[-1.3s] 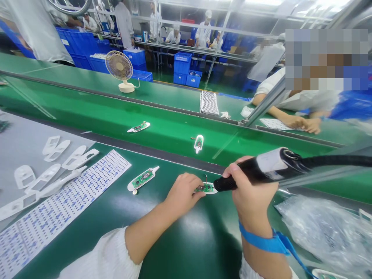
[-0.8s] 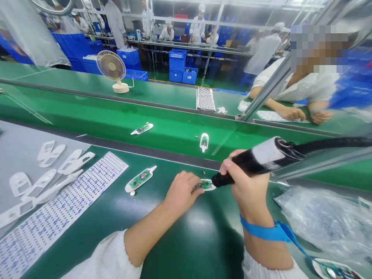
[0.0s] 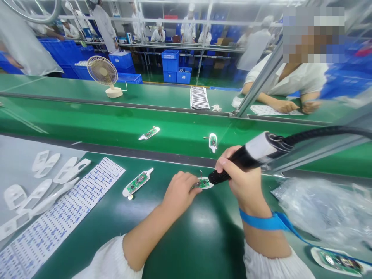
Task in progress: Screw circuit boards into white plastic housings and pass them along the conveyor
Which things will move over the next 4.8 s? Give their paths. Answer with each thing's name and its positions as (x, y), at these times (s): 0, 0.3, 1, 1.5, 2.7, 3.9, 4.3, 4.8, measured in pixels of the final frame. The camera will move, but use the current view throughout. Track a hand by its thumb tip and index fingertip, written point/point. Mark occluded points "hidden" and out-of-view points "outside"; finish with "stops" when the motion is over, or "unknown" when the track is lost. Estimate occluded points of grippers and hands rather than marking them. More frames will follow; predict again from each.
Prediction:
black electric screwdriver: (249, 157) (281, 157) (342, 166) (315, 164) (298, 162) (280, 199) (273, 195) (264, 188)
white housing with circuit board: (199, 184) (208, 175) (248, 139) stops
white housing with circuit board: (213, 142) (213, 142) (233, 140) (190, 184) stops
white housing with circuit board: (150, 133) (150, 133) (150, 133) (150, 133) (203, 203) stops
left hand: (200, 188)/(199, 185) (198, 174)/(198, 171) (229, 147)/(228, 145) (186, 180)/(184, 177) (211, 213)/(209, 208) (206, 208)/(209, 211) (207, 207)/(206, 210) (209, 207)/(206, 209)
right hand: (218, 158)/(225, 160) (261, 147)/(262, 148) (314, 147)/(311, 156) (296, 146)/(297, 159) (281, 153)/(277, 156) (245, 197)/(243, 190) (241, 193)/(239, 188) (233, 187)/(233, 184)

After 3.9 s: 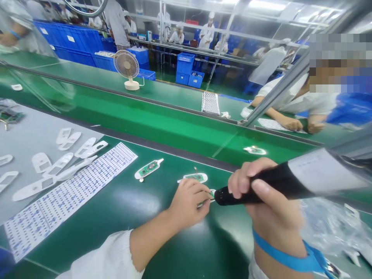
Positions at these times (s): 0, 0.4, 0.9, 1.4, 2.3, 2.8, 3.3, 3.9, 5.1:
black electric screwdriver: (282, 182) (277, 179) (270, 176) (252, 168) (251, 169) (255, 171) (339, 184) (328, 179) (276, 167)
white housing with circuit board: (194, 178) (194, 178) (194, 178) (194, 178) (194, 178) (194, 178) (194, 178) (197, 180) (208, 187)
white housing with circuit board: (208, 197) (207, 196) (206, 195) (207, 196) (208, 197) (212, 197) (217, 140) (231, 142) (231, 142)
left hand: (209, 198)/(212, 201) (210, 198)/(209, 201) (212, 199)/(209, 201) (210, 204)/(204, 198) (207, 203)/(203, 200) (204, 202)/(202, 201) (204, 144)/(199, 142) (197, 185)/(194, 175) (208, 187)/(208, 189)
right hand: (254, 179)/(252, 176) (251, 177)/(249, 174) (244, 174)/(244, 172) (228, 166)/(232, 166) (226, 171)/(231, 172) (229, 176)/(234, 173) (328, 165)/(324, 173) (305, 162)/(304, 168) (264, 159)/(259, 162)

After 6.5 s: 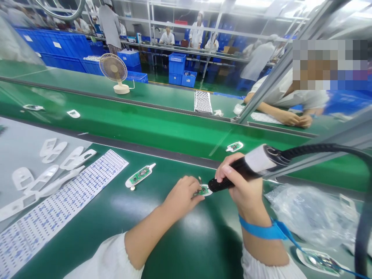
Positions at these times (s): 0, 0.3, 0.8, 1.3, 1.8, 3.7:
black electric screwdriver: (246, 168) (241, 168) (250, 165) (318, 172) (322, 174) hidden
white housing with circuit board: (200, 191) (200, 190) (204, 189) (203, 134) (281, 146) (281, 146)
white housing with circuit board: (74, 114) (74, 114) (74, 114) (74, 114) (74, 114) (104, 124)
left hand: (202, 197)/(200, 194) (202, 196)/(199, 194) (201, 196)/(200, 194) (199, 136)/(196, 133) (236, 185)/(237, 181) (140, 131)/(135, 128)
right hand: (222, 165)/(226, 166) (216, 167)/(222, 169) (234, 162)/(236, 161) (295, 160)/(295, 163) (308, 162)/(302, 165) unknown

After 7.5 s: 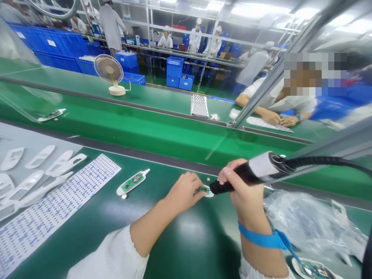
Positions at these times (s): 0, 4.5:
white housing with circuit board: (203, 191) (259, 152)
white housing with circuit board: (52, 115) (203, 163)
left hand: (206, 193)/(202, 189) (187, 157)/(189, 152)

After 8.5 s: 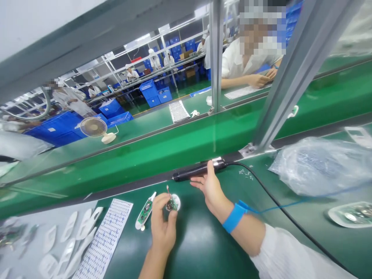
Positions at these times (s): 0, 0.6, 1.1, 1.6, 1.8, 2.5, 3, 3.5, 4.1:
white housing with circuit board: (172, 204) (168, 205) (171, 210) (170, 202) (169, 204) (171, 212) (172, 213) (172, 206) (191, 207)
left hand: (172, 209)/(171, 198) (166, 215)/(168, 200) (168, 218)/(170, 202) (168, 212)/(170, 195) (169, 212)/(171, 196) (168, 224)/(169, 204) (169, 223)/(169, 203) (172, 213)/(172, 199) (189, 190)/(189, 181)
right hand: (209, 160)/(199, 166) (169, 211)/(162, 198) (171, 215)/(162, 200) (169, 209)/(163, 189) (171, 206)/(163, 191) (173, 217)/(163, 201) (175, 218)/(165, 200) (174, 207)/(164, 193) (201, 161)/(194, 169)

